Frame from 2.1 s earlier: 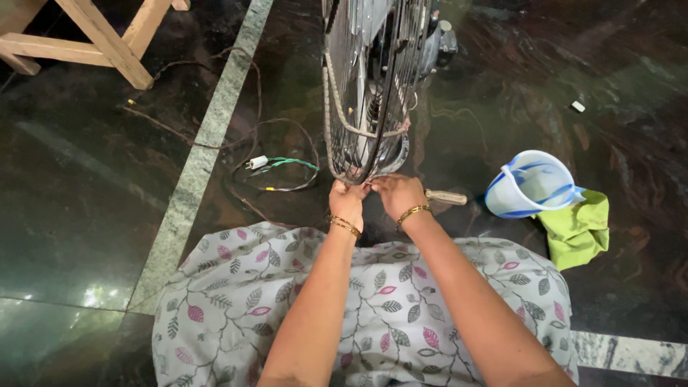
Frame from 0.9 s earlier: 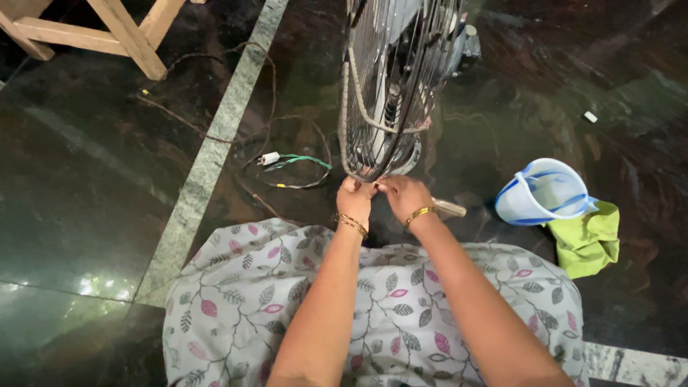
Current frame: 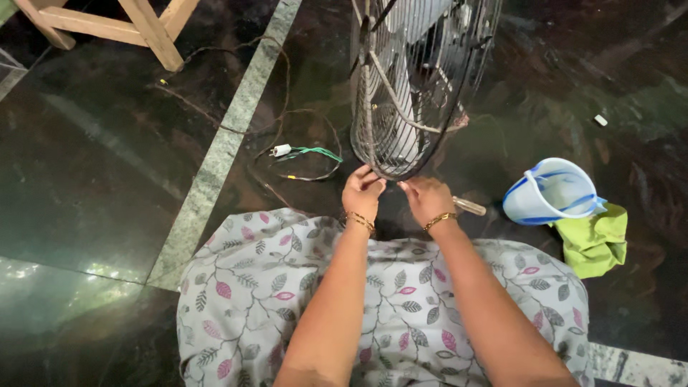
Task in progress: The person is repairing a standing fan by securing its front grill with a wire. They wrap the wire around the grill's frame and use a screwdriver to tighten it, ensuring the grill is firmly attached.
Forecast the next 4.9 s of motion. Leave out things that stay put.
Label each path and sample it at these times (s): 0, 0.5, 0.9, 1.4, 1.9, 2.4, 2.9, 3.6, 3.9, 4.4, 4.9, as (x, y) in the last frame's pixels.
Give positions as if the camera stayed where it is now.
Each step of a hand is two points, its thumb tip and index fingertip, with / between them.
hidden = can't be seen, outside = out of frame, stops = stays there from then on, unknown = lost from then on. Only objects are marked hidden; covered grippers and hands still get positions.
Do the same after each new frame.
metal fan with wire grill: (416, 70) (418, 73) (422, 71) (423, 72) (430, 68) (429, 70) (434, 75) (442, 74) (443, 73) (445, 83) (442, 84)
screwdriver with clear handle: (457, 202) (453, 213) (448, 227) hidden hidden hidden (444, 211) hidden hidden hidden hidden
left hand: (382, 182)/(374, 166) (394, 185)/(369, 164) (402, 186)/(376, 165) (394, 188)/(376, 172) (388, 191)/(382, 175) (385, 190)/(381, 173) (385, 196)/(391, 177) (396, 202)/(401, 177) (401, 198)/(400, 181) (404, 176)/(405, 184) (404, 178)/(408, 184)
right hand: (403, 186)/(407, 185) (406, 189)/(402, 184) (404, 192)/(400, 185) (409, 191)/(407, 189) (413, 191)/(420, 201) (411, 195)/(414, 195) (418, 209)/(414, 207) (427, 189)/(424, 181) (420, 189)/(419, 178) (421, 185)/(417, 180) (421, 180)/(418, 180)

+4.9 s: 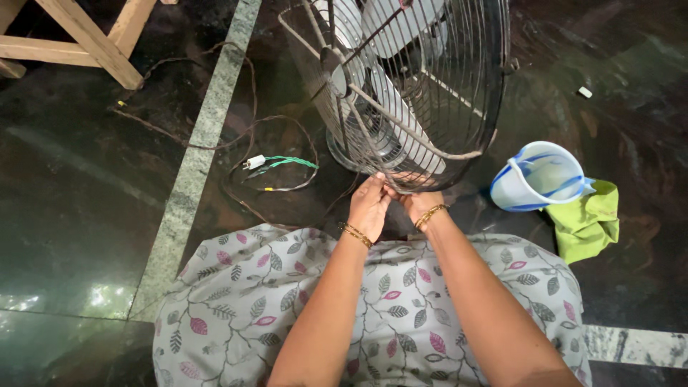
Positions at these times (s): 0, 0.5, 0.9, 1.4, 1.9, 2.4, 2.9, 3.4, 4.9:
metal fan with wire grill: (402, 73) (405, 69) (400, 70) (400, 54) (416, 56) (416, 56) (416, 56) (424, 53) (432, 65)
screwdriver with clear handle: hidden hidden hidden hidden (371, 243) (371, 243) (371, 243) (371, 243) (351, 225)
left hand: (380, 175)/(385, 181) (382, 175)/(387, 181) (382, 175)/(389, 181) (355, 178)/(349, 170) (333, 175)/(329, 164) (304, 164)/(300, 143) (310, 166)/(308, 143) (319, 167)/(312, 149) (313, 167)/(311, 157)
right hand: (400, 174)/(397, 173) (398, 175)/(396, 175) (402, 180)/(400, 175) (427, 175)/(431, 169) (422, 175)/(426, 162) (417, 177)/(423, 161) (425, 171)/(429, 156) (424, 169)/(436, 153) (358, 228)/(359, 219)

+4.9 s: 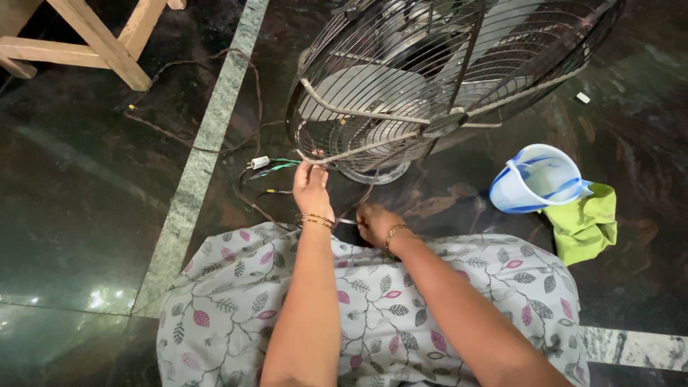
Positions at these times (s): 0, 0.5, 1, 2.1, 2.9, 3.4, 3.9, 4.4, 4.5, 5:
metal fan with wire grill: (435, 70) (438, 74) (435, 78) (434, 78) (432, 77) (431, 78) (429, 79) (424, 87) stops
screwdriver with clear handle: (355, 224) (349, 198) (348, 220) (339, 222) (354, 221) (357, 221) (355, 217) stops
right hand: (361, 227)/(362, 219) (348, 203)/(352, 197) (337, 193)/(333, 195) (333, 192)/(328, 194) (344, 190)/(339, 193) (341, 193)/(337, 193) (345, 199)/(341, 193) (341, 202)/(339, 191) (340, 207)/(337, 186) (346, 212)/(338, 178)

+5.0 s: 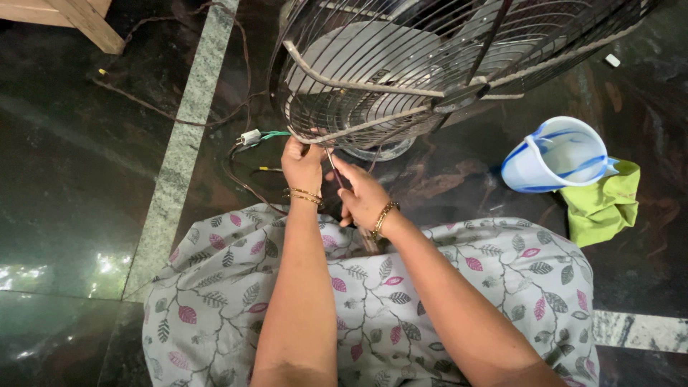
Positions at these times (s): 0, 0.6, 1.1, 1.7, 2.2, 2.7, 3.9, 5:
metal fan with wire grill: (439, 47) (439, 42) (436, 40) (444, 34) (444, 31) (444, 33) (439, 37) (439, 42)
screwdriver with clear handle: (349, 200) (359, 205) (374, 197) (382, 181) (365, 198) (365, 205) (356, 208) (358, 205)
left hand: (319, 137)/(317, 131) (316, 135)/(318, 131) (314, 135)/(315, 129) (315, 136)/(316, 129) (317, 138)/(315, 130) (317, 138)/(315, 130) (304, 135)/(306, 132) (317, 141)/(317, 133)
right hand: (342, 193)/(333, 154) (339, 182)/(330, 161) (343, 169)/(329, 156) (352, 161)/(335, 153) (342, 176)/(336, 174) (348, 177)/(347, 181) (346, 193)/(337, 178) (353, 198)/(338, 183)

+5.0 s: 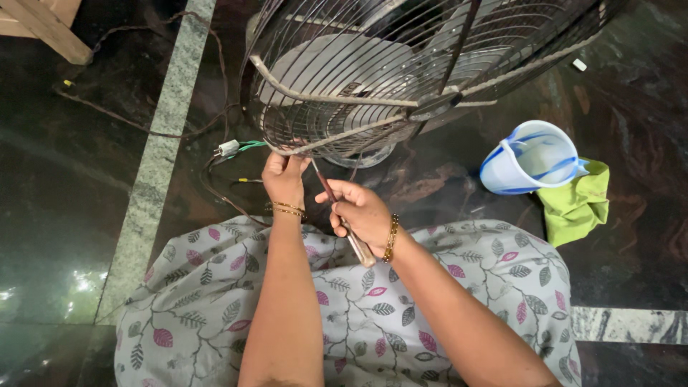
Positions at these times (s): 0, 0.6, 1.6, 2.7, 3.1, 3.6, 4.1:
metal fan with wire grill: (414, 52) (411, 55) (400, 70) (382, 83) (378, 85) stops
screwdriver with clear handle: (340, 215) (340, 217) (328, 227) (343, 220) (323, 233) (324, 227) (326, 223)
left hand: (297, 150)/(297, 142) (296, 152)/(295, 142) (292, 155)/(288, 148) (280, 153)/(281, 147) (288, 153)/(286, 156) (291, 156)/(283, 150) (282, 148)/(279, 146)
right hand: (334, 208)/(319, 193) (333, 209)/(318, 192) (323, 224)/(317, 195) (333, 210)/(320, 194) (316, 226)/(308, 202) (317, 221)/(313, 194) (320, 220)/(315, 191)

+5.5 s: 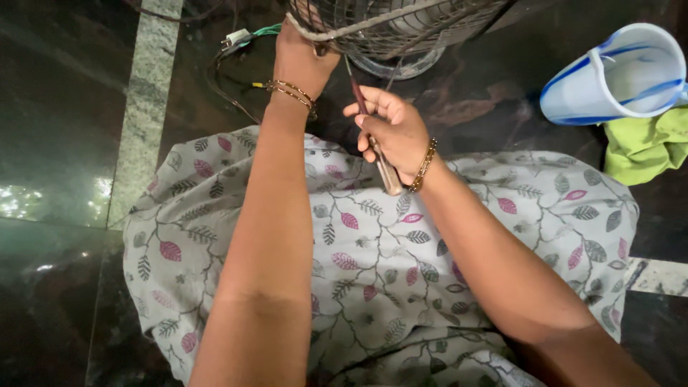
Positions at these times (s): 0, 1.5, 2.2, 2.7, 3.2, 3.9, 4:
metal fan with wire grill: (392, 22) (389, 51) (392, 51) (393, 45) (389, 41) stops
screwdriver with clear handle: (371, 129) (392, 144) (391, 145) (393, 146) (383, 142) (392, 128) (400, 125)
left hand: (334, 42)/(323, 25) (334, 51)/(336, 51) (324, 38)/(334, 40) (337, 51)/(335, 47) (337, 54)/(329, 54) (308, 46)/(317, 39) (313, 46)/(321, 38)
right hand: (361, 121)/(352, 95) (386, 128)/(372, 122) (383, 127)/(370, 120) (385, 132)/(372, 119) (379, 131)/(369, 116) (383, 120)/(364, 118) (385, 111)/(367, 113)

